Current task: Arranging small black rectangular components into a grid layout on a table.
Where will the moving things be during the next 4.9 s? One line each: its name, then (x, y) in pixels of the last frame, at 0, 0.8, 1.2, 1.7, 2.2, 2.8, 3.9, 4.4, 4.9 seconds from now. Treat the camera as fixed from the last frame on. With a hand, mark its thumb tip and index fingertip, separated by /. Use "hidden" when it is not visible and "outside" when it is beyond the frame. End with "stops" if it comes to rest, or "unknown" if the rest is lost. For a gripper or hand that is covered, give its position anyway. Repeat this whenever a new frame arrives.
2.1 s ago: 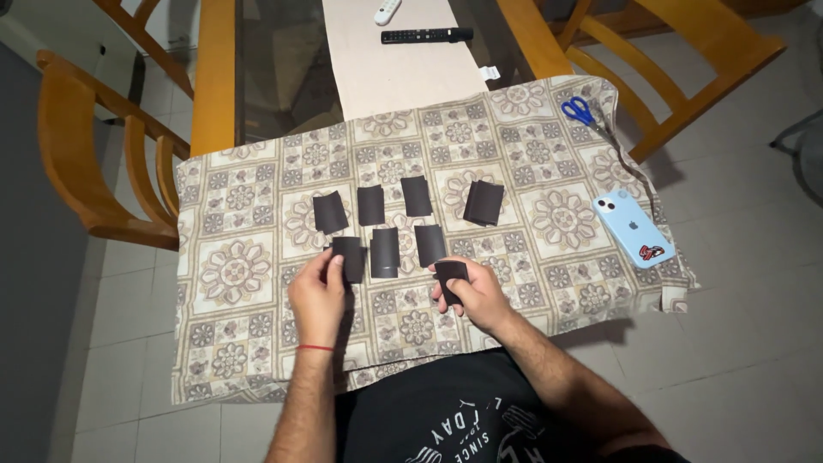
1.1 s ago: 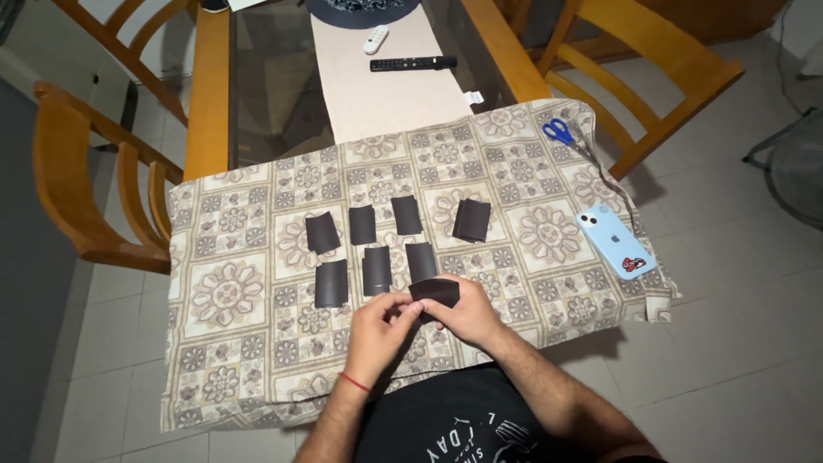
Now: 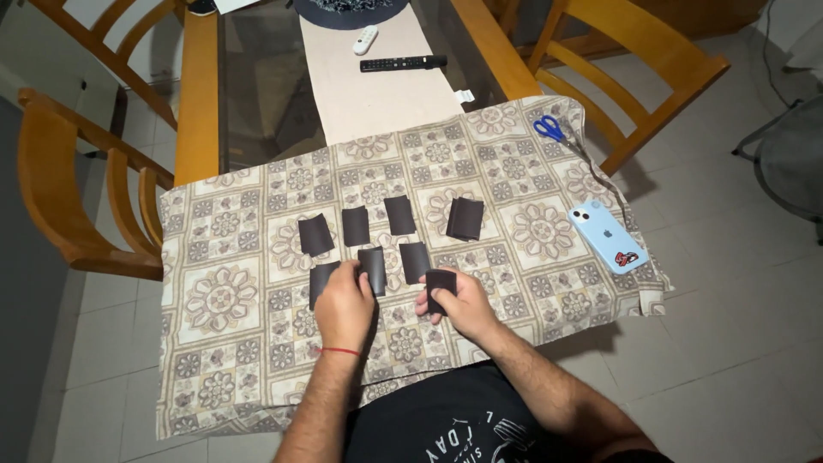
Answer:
stack of black rectangular pieces: (441, 287) (448, 279) (479, 274) (462, 274) (456, 279) stops
black rectangular piece: hidden (424, 280) (418, 265) stops
black rectangular piece: hidden hidden hidden hidden hidden hidden hidden (382, 241) (357, 225)
left hand: (362, 276)/(357, 266) (410, 277)/(408, 277) (412, 265)/(404, 262) (419, 264)/(413, 260) (438, 306)/(430, 291) (311, 233)/(306, 229) (435, 289)/(429, 281) (371, 236)/(366, 237) (349, 223)/(342, 221)
right hand: (432, 291)/(421, 283) (424, 286)/(431, 273) (473, 265)/(464, 260) (450, 277)/(448, 262) (440, 286)/(445, 275) (449, 280)/(441, 277) (440, 289)/(443, 272) (446, 283)/(442, 271) (448, 289)/(439, 269)

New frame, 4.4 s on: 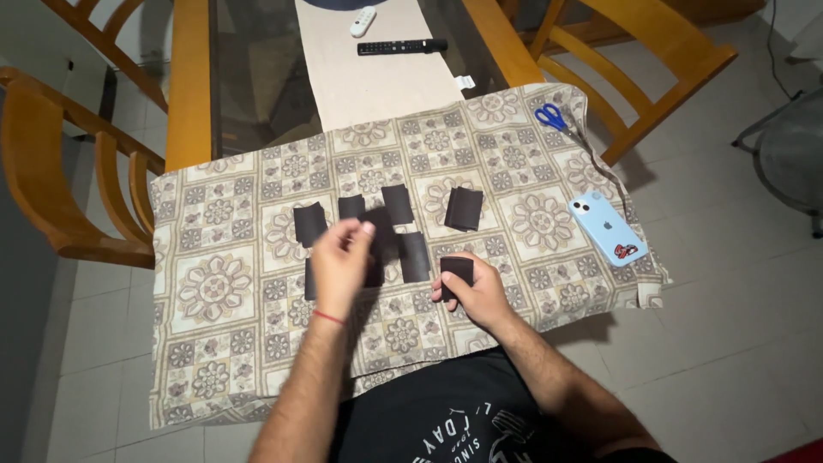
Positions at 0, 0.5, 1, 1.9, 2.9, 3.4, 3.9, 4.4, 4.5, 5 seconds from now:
stack of black rectangular pieces: (457, 274) (451, 273) (449, 273) (452, 271) (450, 272) (454, 271) (453, 270) (435, 292) (425, 302) (368, 260)
black rectangular piece: (378, 231) (353, 215) stops
black rectangular piece: hidden hidden hidden (403, 233) (395, 206) stops
black rectangular piece: hidden hidden hidden hidden hidden (407, 263) (320, 271) stops
left hand: (366, 226)/(361, 227) (344, 213)/(336, 211) (364, 215)/(355, 213) (395, 229)/(388, 233) (425, 228)/(417, 231) (392, 263)/(388, 259) (310, 269)/(303, 261) (410, 301)/(396, 282) (419, 303)/(416, 294) (359, 254)/(353, 251)
right hand: (443, 273)/(438, 262) (444, 279)/(436, 260) (436, 280)/(435, 262) (442, 276)/(434, 265) (436, 275)/(435, 270) (440, 276)/(432, 269) (441, 274)/(432, 264) (424, 299)/(418, 290) (413, 315)/(409, 298) (463, 231)/(483, 213)

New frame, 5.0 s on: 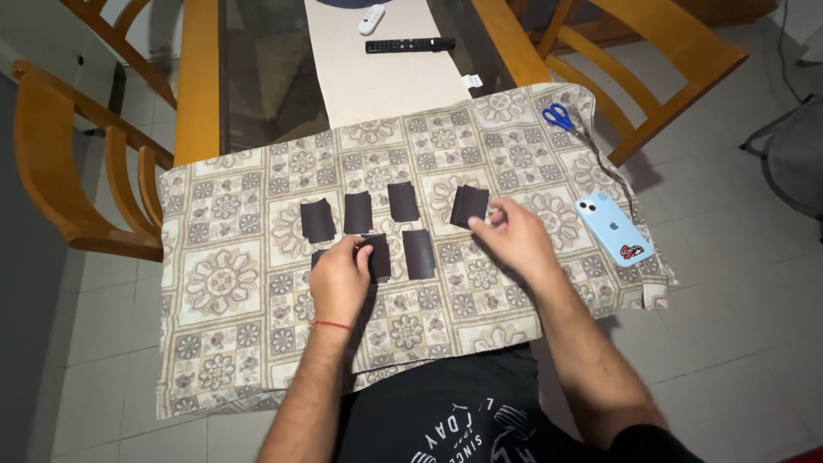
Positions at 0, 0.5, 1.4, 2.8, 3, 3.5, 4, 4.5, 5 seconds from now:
stack of black rectangular pieces: (469, 206) (466, 206) (536, 213) hidden (480, 265) (529, 200) (537, 215) (562, 218) (469, 268)
thin stack of black rectangular pieces: hidden hidden (492, 213) (492, 213) (492, 213) (496, 211) (508, 226) (521, 242) (521, 242)
left hand: (366, 248)/(360, 246) (369, 254)/(358, 244) (369, 252)/(363, 242) (458, 331)/(462, 281) (473, 323)/(448, 260) (474, 201)/(465, 202) (495, 224)/(487, 211) (484, 266)/(477, 245) (436, 290)/(432, 281)
right hand: (471, 227)/(491, 210) (457, 208)/(487, 191) (528, 223)/(538, 206) (442, 302)/(427, 286) (460, 271)/(454, 261) (514, 210)/(528, 203) (517, 221)/(530, 212) (555, 219)/(546, 220) (453, 276)/(458, 255)

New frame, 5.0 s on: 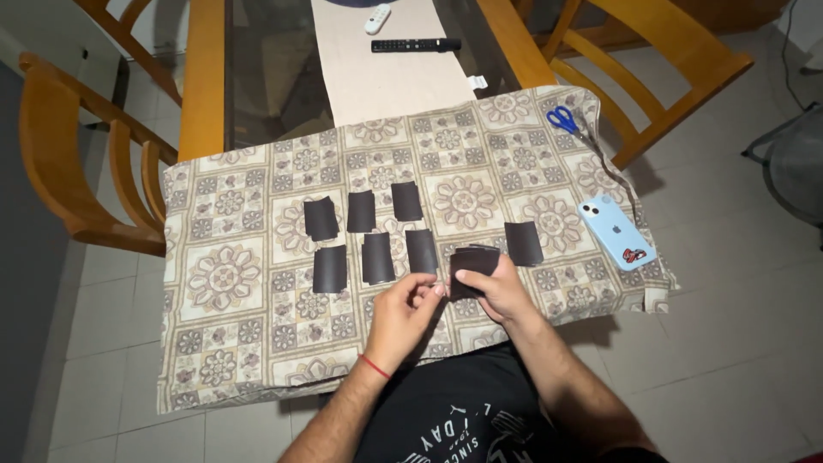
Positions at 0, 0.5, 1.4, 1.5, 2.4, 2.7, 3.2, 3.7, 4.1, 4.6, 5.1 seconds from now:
black rectangular piece: hidden (442, 262) (422, 251) stops
black rectangular piece: hidden hidden hidden hidden hidden hidden (426, 257) (362, 199) (364, 206) stops
left hand: (439, 290)/(435, 280) (431, 263)/(428, 265) (447, 276)/(437, 272) (440, 274)/(435, 274) (312, 210)/(300, 200) (371, 217)/(360, 208) (420, 257)/(416, 263) (354, 198)/(348, 187) (364, 211)/(352, 188) (434, 278)/(430, 273) (402, 193)/(392, 183)
right hand: (456, 276)/(461, 255) (452, 265)/(459, 252) (440, 275)/(451, 253) (436, 283)/(446, 257) (446, 277)/(448, 262) (440, 281)/(445, 268) (438, 280)/(439, 263) (441, 280)/(442, 260) (439, 283)/(443, 266) (432, 284)/(437, 270) (448, 279)/(439, 262)

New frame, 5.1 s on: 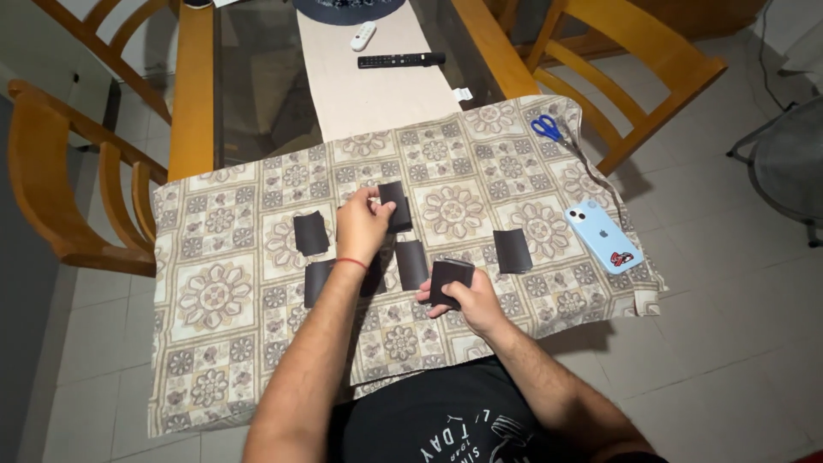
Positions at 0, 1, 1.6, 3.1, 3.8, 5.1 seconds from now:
left hand: (390, 205)/(380, 195) (418, 289)/(411, 283) (323, 279)/(314, 269) (353, 275)/(340, 260) (425, 290)/(421, 289) (430, 310)/(422, 290)
right hand: (438, 288)/(429, 272) (423, 292)/(428, 274) (434, 286)/(429, 273) (437, 288)/(426, 273) (423, 292)/(428, 275) (427, 287)/(433, 280)

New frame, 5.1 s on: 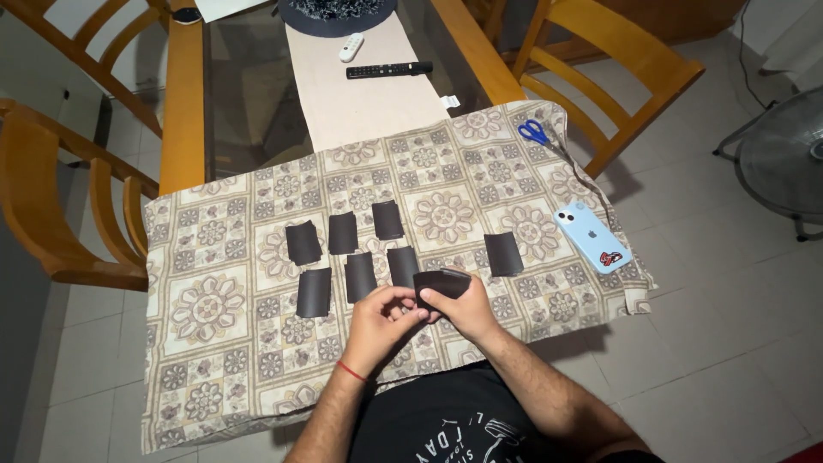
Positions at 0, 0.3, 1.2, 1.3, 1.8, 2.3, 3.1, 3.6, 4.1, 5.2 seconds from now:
black rectangular piece: hidden hidden (314, 227) (302, 227) (302, 241) stops
black rectangular piece: hidden hidden hidden hidden hidden hidden (396, 276) (344, 234) stops
left hand: (423, 314)/(415, 294) (418, 308)/(411, 297) (312, 245)/(301, 239) (297, 241)/(287, 233) (299, 250)/(279, 237) (429, 314)/(419, 281) (386, 290)/(381, 288) (338, 247)/(330, 237) (372, 254)/(371, 248) (383, 276)/(380, 272)
right hand: (420, 291)/(426, 284) (415, 295)/(425, 291) (427, 293)/(423, 282) (431, 294)/(423, 279) (422, 299)/(420, 284) (415, 297)/(424, 289) (413, 296)/(417, 299) (415, 298)/(417, 303) (421, 297)/(417, 283) (425, 293)/(421, 287)

